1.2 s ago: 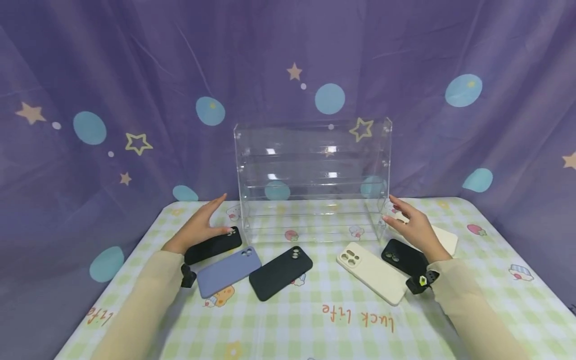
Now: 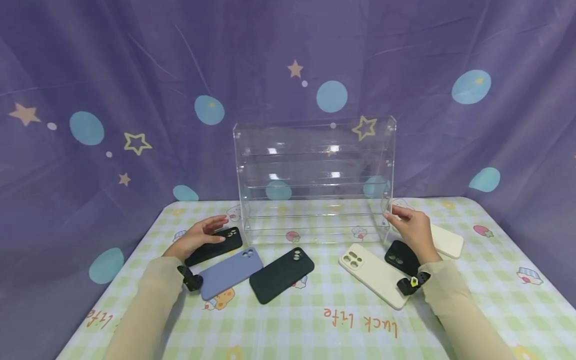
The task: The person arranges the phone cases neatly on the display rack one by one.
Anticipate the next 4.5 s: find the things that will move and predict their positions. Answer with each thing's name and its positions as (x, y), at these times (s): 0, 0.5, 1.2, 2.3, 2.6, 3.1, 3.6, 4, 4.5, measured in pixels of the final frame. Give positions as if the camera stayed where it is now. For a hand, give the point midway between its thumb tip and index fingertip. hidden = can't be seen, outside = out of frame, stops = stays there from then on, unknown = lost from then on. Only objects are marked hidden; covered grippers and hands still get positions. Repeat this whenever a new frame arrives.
black phone case: (215, 247) (215, 247) (216, 246) (205, 231) (199, 209) (209, 174) (247, 145) (268, 120) (283, 98)
left hand: (219, 228) (222, 234) (224, 235) (210, 207) (201, 182) (201, 144) (231, 115) (244, 92) (253, 76)

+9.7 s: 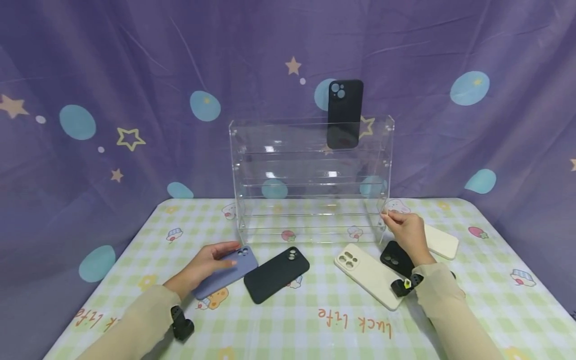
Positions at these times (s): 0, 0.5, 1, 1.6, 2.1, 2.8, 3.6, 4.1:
lavender phone case: (226, 275) (226, 275) (226, 274) (225, 276) (218, 274) (224, 224) (234, 132) (237, 85)
left hand: (231, 253) (234, 257) (235, 256) (234, 250) (227, 245) (226, 195) (213, 103) (205, 64)

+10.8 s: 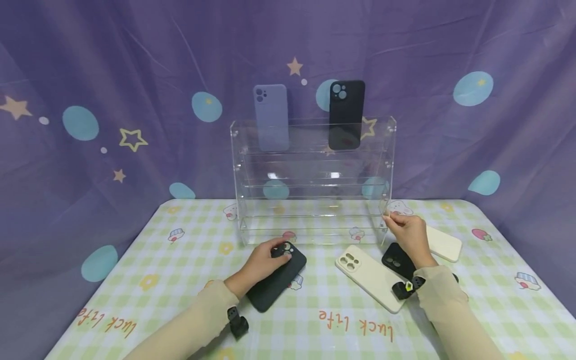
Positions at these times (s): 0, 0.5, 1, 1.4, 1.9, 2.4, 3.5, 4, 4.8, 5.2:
black phone case: (276, 277) (267, 271) (263, 242) (262, 200) (258, 149) (260, 120) (272, 146) (273, 153) stops
left hand: (282, 246) (271, 237) (263, 210) (254, 166) (238, 116) (232, 93) (248, 121) (252, 129) (249, 132) (243, 142)

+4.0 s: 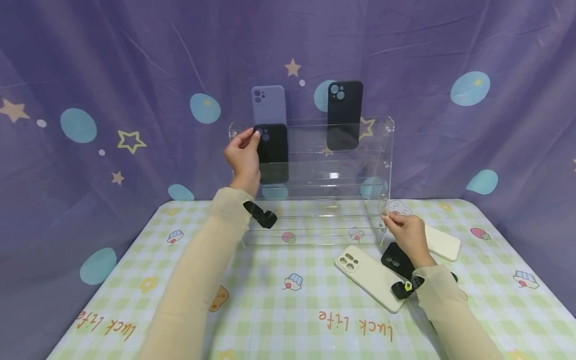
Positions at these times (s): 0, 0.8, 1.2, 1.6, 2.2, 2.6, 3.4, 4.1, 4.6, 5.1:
cream white phone case: (438, 242) (438, 242) (438, 242) (438, 242) (438, 242) (438, 242) (438, 242) (406, 230) (409, 231) (418, 234)
left hand: (250, 130) (247, 133) (241, 143) (234, 176) (227, 207) (230, 213) (234, 217) stops
right hand: (379, 215) (378, 216) (378, 216) (378, 216) (379, 217) (391, 220) (398, 221) (398, 224) (397, 221) (408, 213)

